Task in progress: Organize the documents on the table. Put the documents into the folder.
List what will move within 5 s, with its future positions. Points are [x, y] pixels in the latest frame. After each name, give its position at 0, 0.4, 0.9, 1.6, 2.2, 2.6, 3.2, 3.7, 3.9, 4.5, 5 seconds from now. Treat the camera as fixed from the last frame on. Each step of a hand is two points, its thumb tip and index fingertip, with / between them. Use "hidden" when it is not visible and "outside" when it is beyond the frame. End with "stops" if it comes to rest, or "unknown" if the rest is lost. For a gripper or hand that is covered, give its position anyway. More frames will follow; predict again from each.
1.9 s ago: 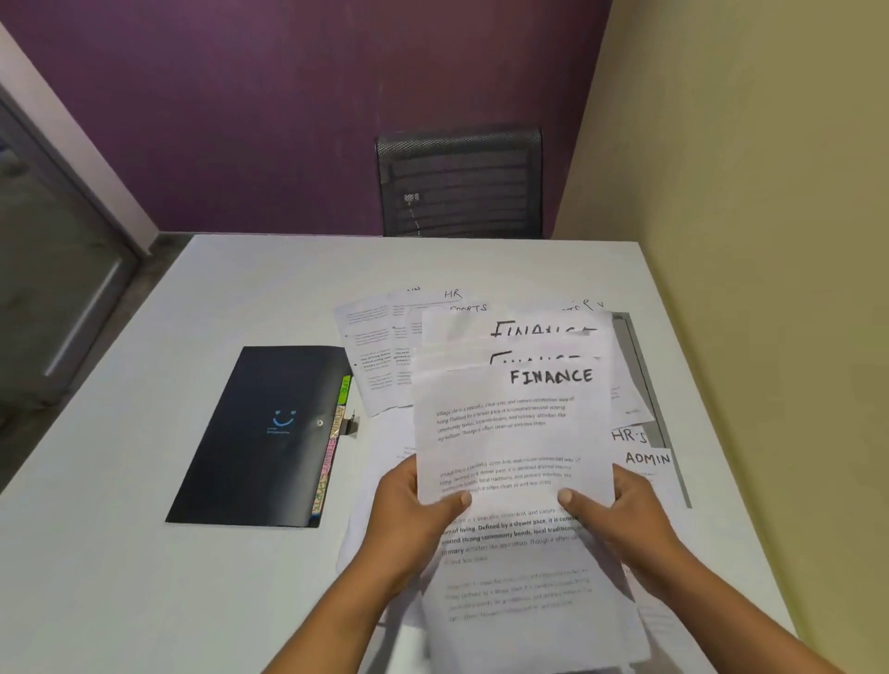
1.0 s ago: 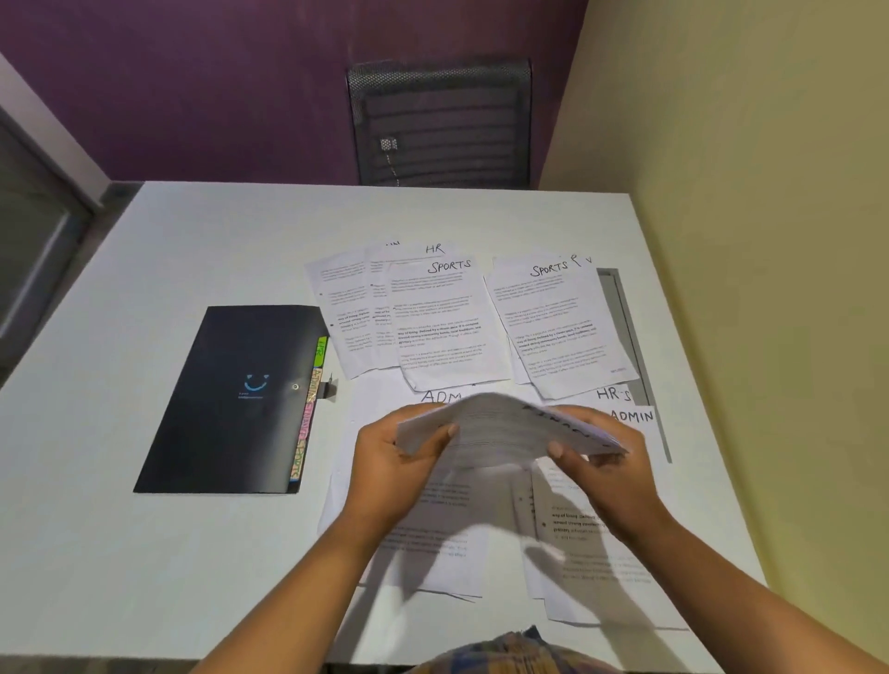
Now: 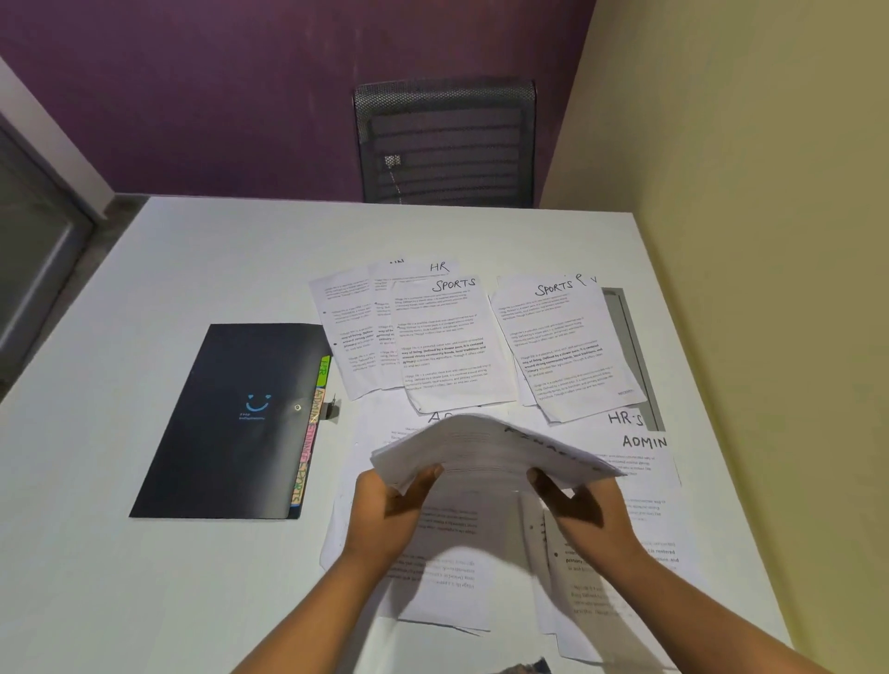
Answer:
stack of papers marked FINANCE: [486, 456] [486, 437] [466, 443] [427, 454] [414, 446] [409, 449] [382, 437] [373, 426] [370, 425] [291, 385] [253, 378]
black expanding folder with smiley: [239, 418] [239, 418] [239, 418] [239, 418] [232, 418] [218, 413] [172, 403] [165, 415] [165, 417] [168, 418] [178, 419]
left hand: [438, 466]/[438, 449] [418, 461]/[423, 465] [402, 463]/[404, 450] [341, 494]/[339, 496] [290, 462]/[232, 428] [265, 490]/[246, 429] [206, 448]/[144, 397] [180, 449]/[144, 407] [163, 459]/[140, 405] [147, 498]/[154, 451] [168, 485]/[171, 426]
right hand: [527, 472]/[538, 463] [542, 458]/[536, 449] [521, 457]/[516, 461] [484, 478]/[477, 473] [469, 478]/[462, 470] [463, 476]/[458, 468] [435, 458]/[432, 448] [425, 447]/[422, 436] [422, 448]/[419, 435] [359, 391]/[345, 392] [315, 388]/[309, 411]

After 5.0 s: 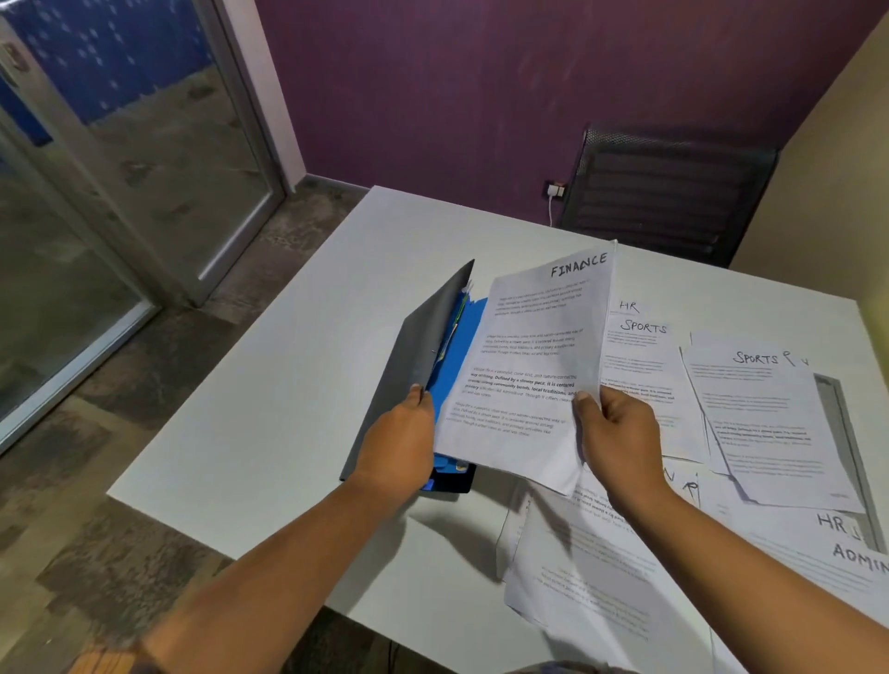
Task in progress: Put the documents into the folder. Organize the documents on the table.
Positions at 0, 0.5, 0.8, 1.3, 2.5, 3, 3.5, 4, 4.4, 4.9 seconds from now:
stack of papers marked FINANCE: [525, 368] [532, 359] [500, 388] [474, 381] hidden hidden hidden hidden hidden hidden
black expanding folder with smiley: [417, 382] [427, 384] [423, 381] [437, 387] [408, 405] stops
sheet marked ADMIN: [600, 570] [600, 570] [600, 570] [600, 570] [600, 570] [600, 570] [763, 576] [790, 588] [751, 569] [727, 544]
sheet marked ADMIN: [813, 611] [813, 611] [813, 611] [813, 611] [813, 611] [813, 611] outside outside [853, 651] [830, 641]
left hand: [416, 438]/[424, 387] [438, 440]/[438, 388] [434, 435]/[436, 394] [441, 446]/[435, 393] [476, 483]/[452, 438] [518, 533]/[496, 470] [585, 583]/[580, 511] [606, 609]/[597, 533] [603, 623]/[593, 556] [600, 615]/[595, 535]
right hand: [582, 394]/[568, 413] [589, 384]/[580, 416] [555, 402]/[555, 436] [512, 392]/[540, 383] [715, 591]/[710, 581] [723, 602]/[731, 557] [800, 653]/[818, 593] outside/[824, 611] outside/[802, 622] outside/[797, 627]

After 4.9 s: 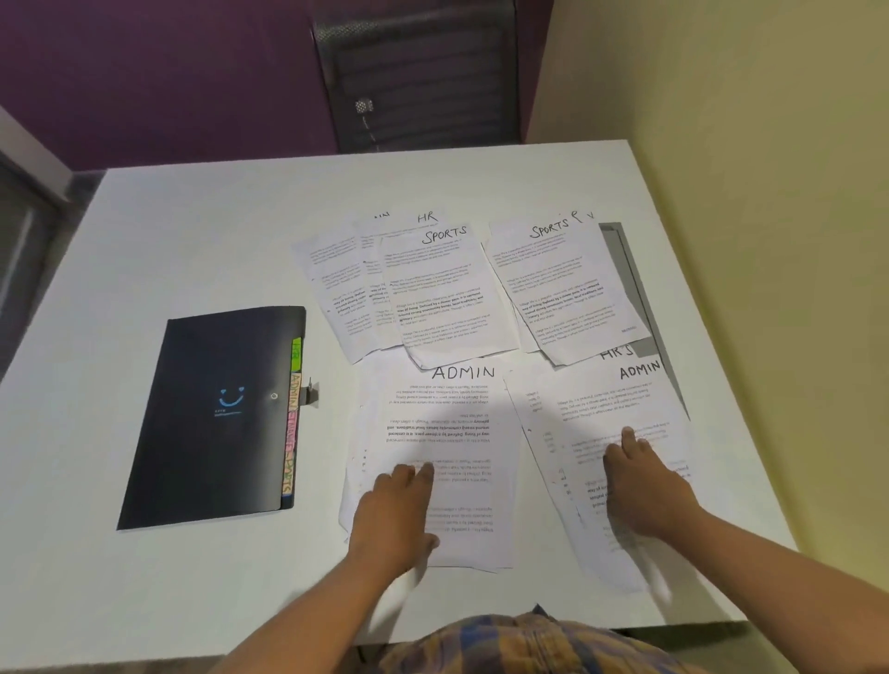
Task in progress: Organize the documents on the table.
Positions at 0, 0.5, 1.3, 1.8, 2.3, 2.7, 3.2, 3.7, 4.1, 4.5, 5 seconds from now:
sheet marked ADMIN: [444, 456] [448, 457] [417, 464] [393, 452] [435, 424] [462, 409] [499, 401] [529, 407] [565, 377] [566, 427] hidden
sheet marked ADMIN: [622, 461] [632, 457] [630, 460] [626, 470] [633, 467] [681, 451] [618, 410] [568, 443] [583, 414] [573, 437] [595, 454]
sheet marked HR: hidden hidden [495, 460] [495, 460] [495, 460] [495, 460] [495, 460] [495, 460] [495, 460] [495, 460] [461, 462]
left hand: [442, 531]/[427, 460] [411, 485]/[364, 467] [363, 467]/[368, 484] [329, 481]/[343, 495] [374, 447]/[388, 448] [398, 424]/[411, 421] [458, 416]/[468, 415] [482, 409]/[496, 428] [507, 432]/[509, 445] [517, 450]/[525, 419] [431, 434]/[396, 433]
right hand: [620, 493]/[611, 455] [622, 484]/[612, 442] [608, 494]/[610, 450] [692, 486]/[716, 465] [716, 473]/[722, 498] [765, 456]/[751, 445] [677, 436]/[660, 431] [615, 452]/[607, 437] [612, 437]/[623, 418] [600, 449]/[599, 419] [651, 436]/[645, 444]

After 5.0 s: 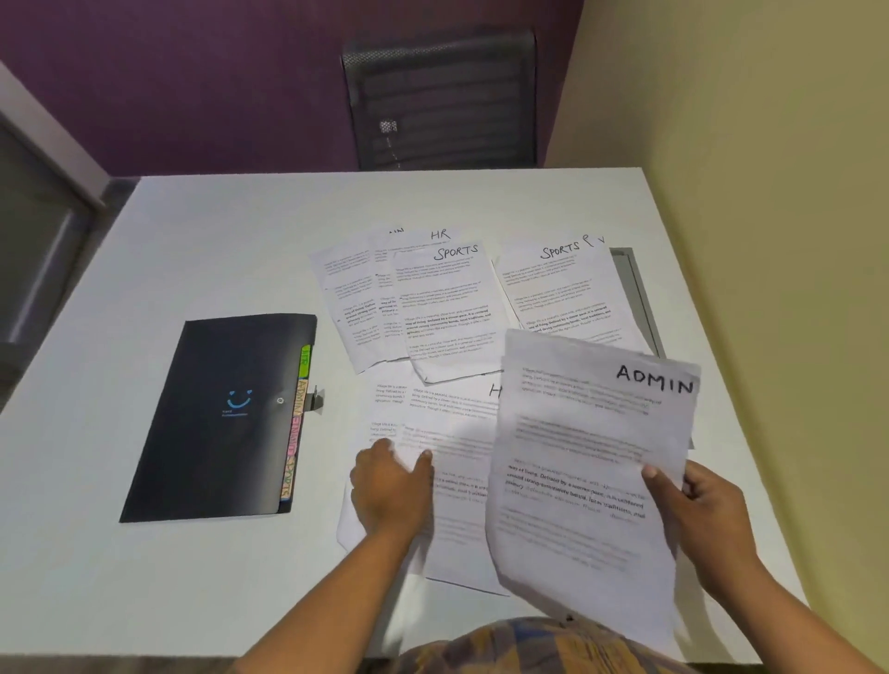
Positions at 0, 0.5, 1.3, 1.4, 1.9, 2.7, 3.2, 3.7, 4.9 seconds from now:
sheet marked ADMIN: [590, 479] [603, 486] [597, 479] [585, 477] [503, 447] [489, 436] [476, 406] [447, 372] [448, 392]
sheet marked SPORTS: [569, 299] [569, 299] [569, 299] [569, 299] [569, 299] [569, 299] [569, 299] [569, 299] [572, 318]
sheet marked HR: [458, 479] [459, 509] [448, 504] [449, 504] [450, 557] stops
sheet marked HR: [685, 514] [685, 514] [685, 514] [685, 514] [685, 514] [656, 527] [646, 524] [611, 482] [623, 508]
left hand: [429, 449]/[395, 446] [419, 498]/[368, 483] [378, 491]/[353, 471] [388, 464]/[358, 447] [442, 439]/[453, 442] [437, 441]/[442, 434] [429, 417]/[434, 408] [404, 385]/[411, 385] [412, 402]/[416, 401]
right hand: [648, 465]/[642, 472] [653, 478]/[645, 480] [645, 478]/[638, 481] [636, 471]/[627, 470] [612, 451]/[612, 448] [694, 575]/[694, 551] [706, 519]/[719, 533] [623, 400]/[619, 397] [617, 357]/[619, 346]

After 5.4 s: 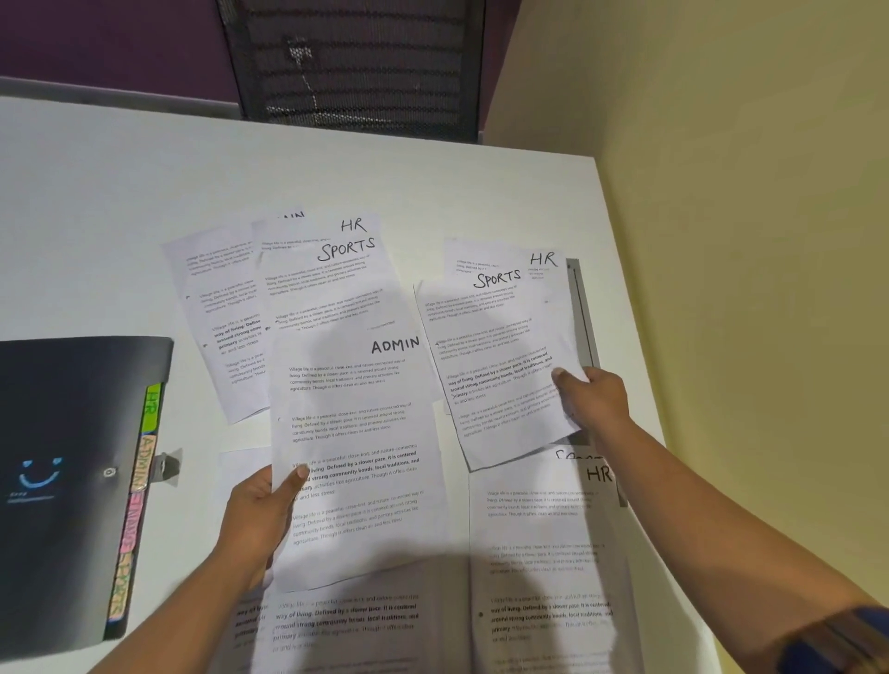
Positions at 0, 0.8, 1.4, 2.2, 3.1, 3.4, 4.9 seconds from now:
sheet marked ADMIN: hidden hidden hidden hidden [356, 482] [372, 515] hidden
sheet marked ADMIN: [356, 452] [357, 452] [353, 455] [358, 455] [376, 518] [403, 554] hidden
sheet marked ADMIN: hidden hidden [573, 334] [646, 327] [557, 464] [445, 598] [441, 513]
sheet marked SPORTS: [500, 367] [503, 352] [586, 365] stops
left hand: [308, 466]/[314, 460] [307, 467]/[315, 462] [306, 467]/[311, 459] [306, 469]/[313, 470] [326, 528]/[331, 504] [364, 584]/[369, 546] [353, 512]/[362, 496]
right hand: [556, 370]/[573, 373] [567, 343]/[576, 361] [630, 365]/[636, 349] [755, 341]/[726, 347] [669, 585]/[651, 575] [554, 614]/[551, 577] [512, 509]/[509, 524]

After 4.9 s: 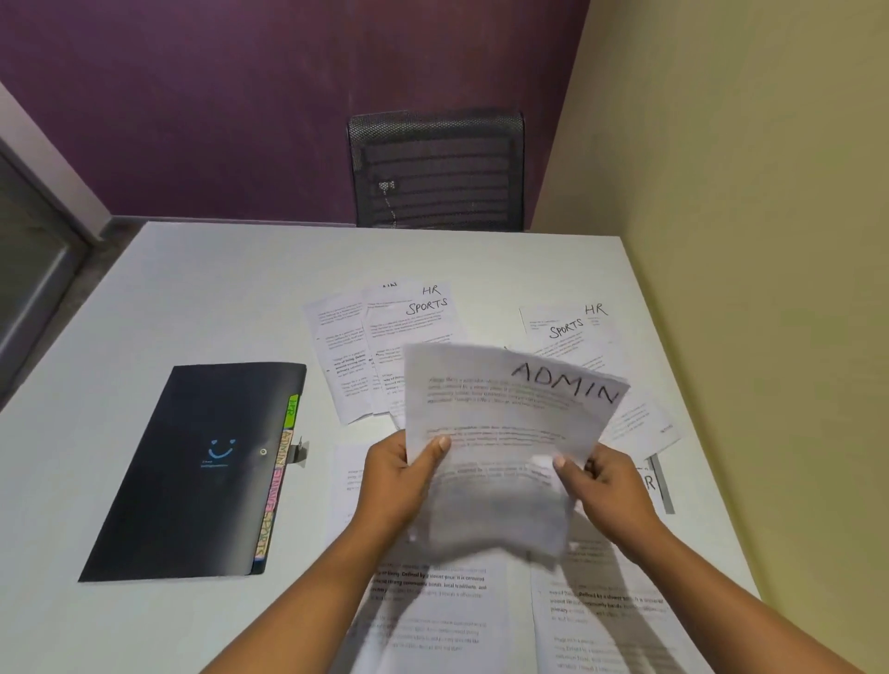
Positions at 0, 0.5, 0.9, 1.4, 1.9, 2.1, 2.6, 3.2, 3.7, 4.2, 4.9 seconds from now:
sheet marked ADMIN: [503, 447] [513, 412] [534, 385] [536, 388] [534, 387] [534, 387] [534, 390] [533, 392] [525, 371] [497, 422] [470, 459]
sheet marked ADMIN: [344, 354] [344, 354] [344, 354] [344, 354] [344, 354] [344, 354] [342, 353] [337, 343] [332, 302] [484, 463] [479, 512]
sheet marked SPORTS: [414, 333] [414, 333] [425, 333] [436, 325] [445, 322] [449, 319] [433, 321] [433, 321] [433, 321] [433, 321] hidden
sheet marked HR: [400, 308] [400, 308] [410, 317] [421, 312] [439, 290] [431, 291] [400, 316] stops
left hand: [444, 438]/[450, 427] [446, 429]/[453, 429] [411, 379]/[370, 381] [405, 358]/[407, 374] [413, 382]/[407, 361] [408, 349]/[408, 360] [383, 382]/[340, 383] [327, 352]/[328, 361] [296, 328]/[307, 327] [430, 495]/[440, 486] [418, 517]/[420, 481]
right hand: [555, 457]/[553, 461] [550, 419]/[545, 418] [562, 393]/[561, 393] [564, 397]/[562, 395] [563, 397]/[561, 395] [563, 398]/[561, 395] [564, 398]/[561, 394] [564, 398]/[563, 397] [557, 379]/[557, 376] [537, 422]/[534, 428] [567, 459]/[563, 473]

